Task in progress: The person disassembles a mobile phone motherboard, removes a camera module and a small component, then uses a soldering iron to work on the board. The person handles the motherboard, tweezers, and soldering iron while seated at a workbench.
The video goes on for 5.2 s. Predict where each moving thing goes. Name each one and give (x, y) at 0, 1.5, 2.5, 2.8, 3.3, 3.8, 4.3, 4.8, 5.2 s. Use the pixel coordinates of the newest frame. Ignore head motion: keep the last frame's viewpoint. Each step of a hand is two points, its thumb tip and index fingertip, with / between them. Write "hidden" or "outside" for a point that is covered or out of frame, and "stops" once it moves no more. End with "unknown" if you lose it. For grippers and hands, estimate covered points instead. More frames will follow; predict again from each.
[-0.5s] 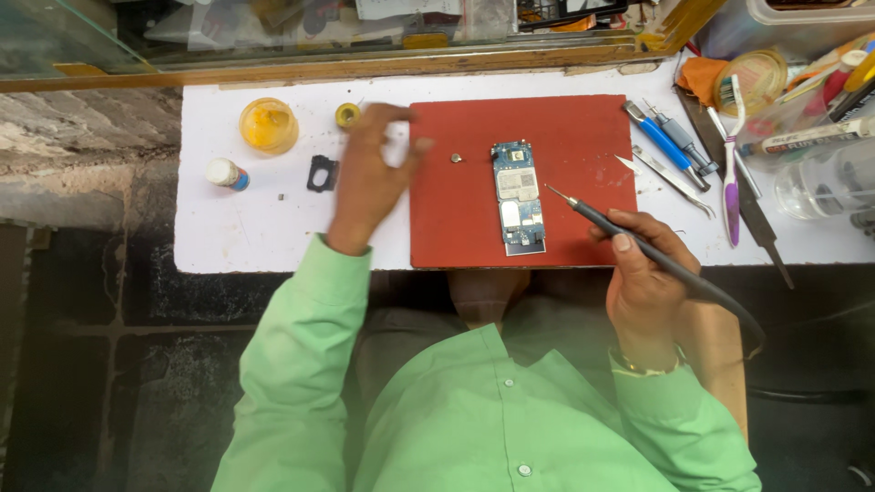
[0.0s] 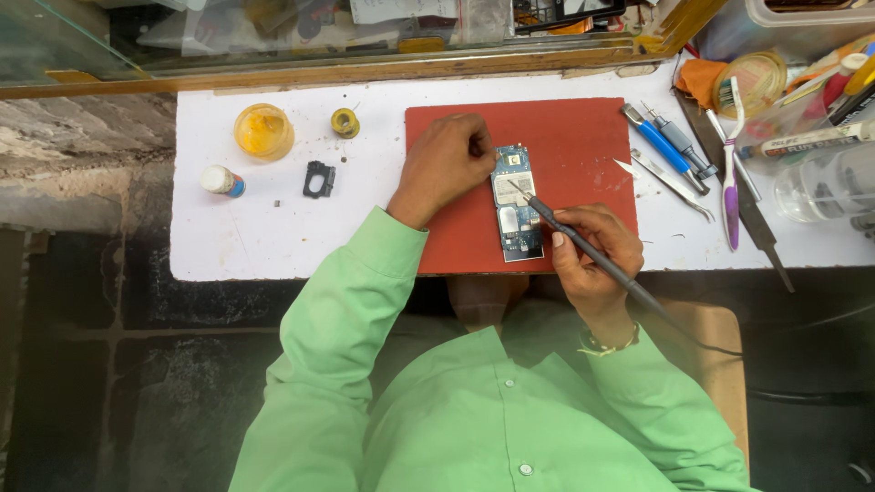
gray soldering iron: (591, 251) (577, 252) (554, 261) stops
left hand: (492, 155)/(480, 151) (506, 151)/(513, 135) (510, 156)/(506, 143) stops
right hand: (559, 229)/(564, 214) (558, 239)/(568, 226) (534, 243)/(545, 233) stops

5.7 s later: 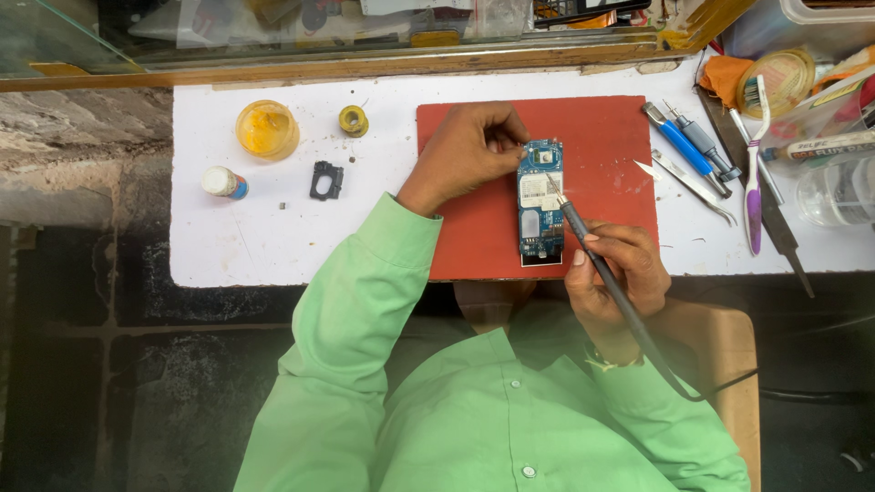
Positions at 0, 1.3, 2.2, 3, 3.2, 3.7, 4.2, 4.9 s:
gray soldering iron: (602, 267) (586, 270) (610, 263) (646, 261) (641, 260) (629, 250) (610, 249) (598, 256)
left hand: (525, 155)/(521, 145) (536, 165)/(543, 148) (519, 156)/(523, 145) (471, 172)/(468, 160) (470, 173)/(467, 164) (472, 178)/(466, 169) (476, 170)/(468, 167) unknown
right hand: (580, 248)/(594, 237) (564, 250)/(577, 242) (587, 245)/(601, 234) (624, 241)/(639, 232) (619, 241)/(634, 233) (600, 232)/(615, 224) (573, 226)/(585, 215) (564, 237)/(575, 223)

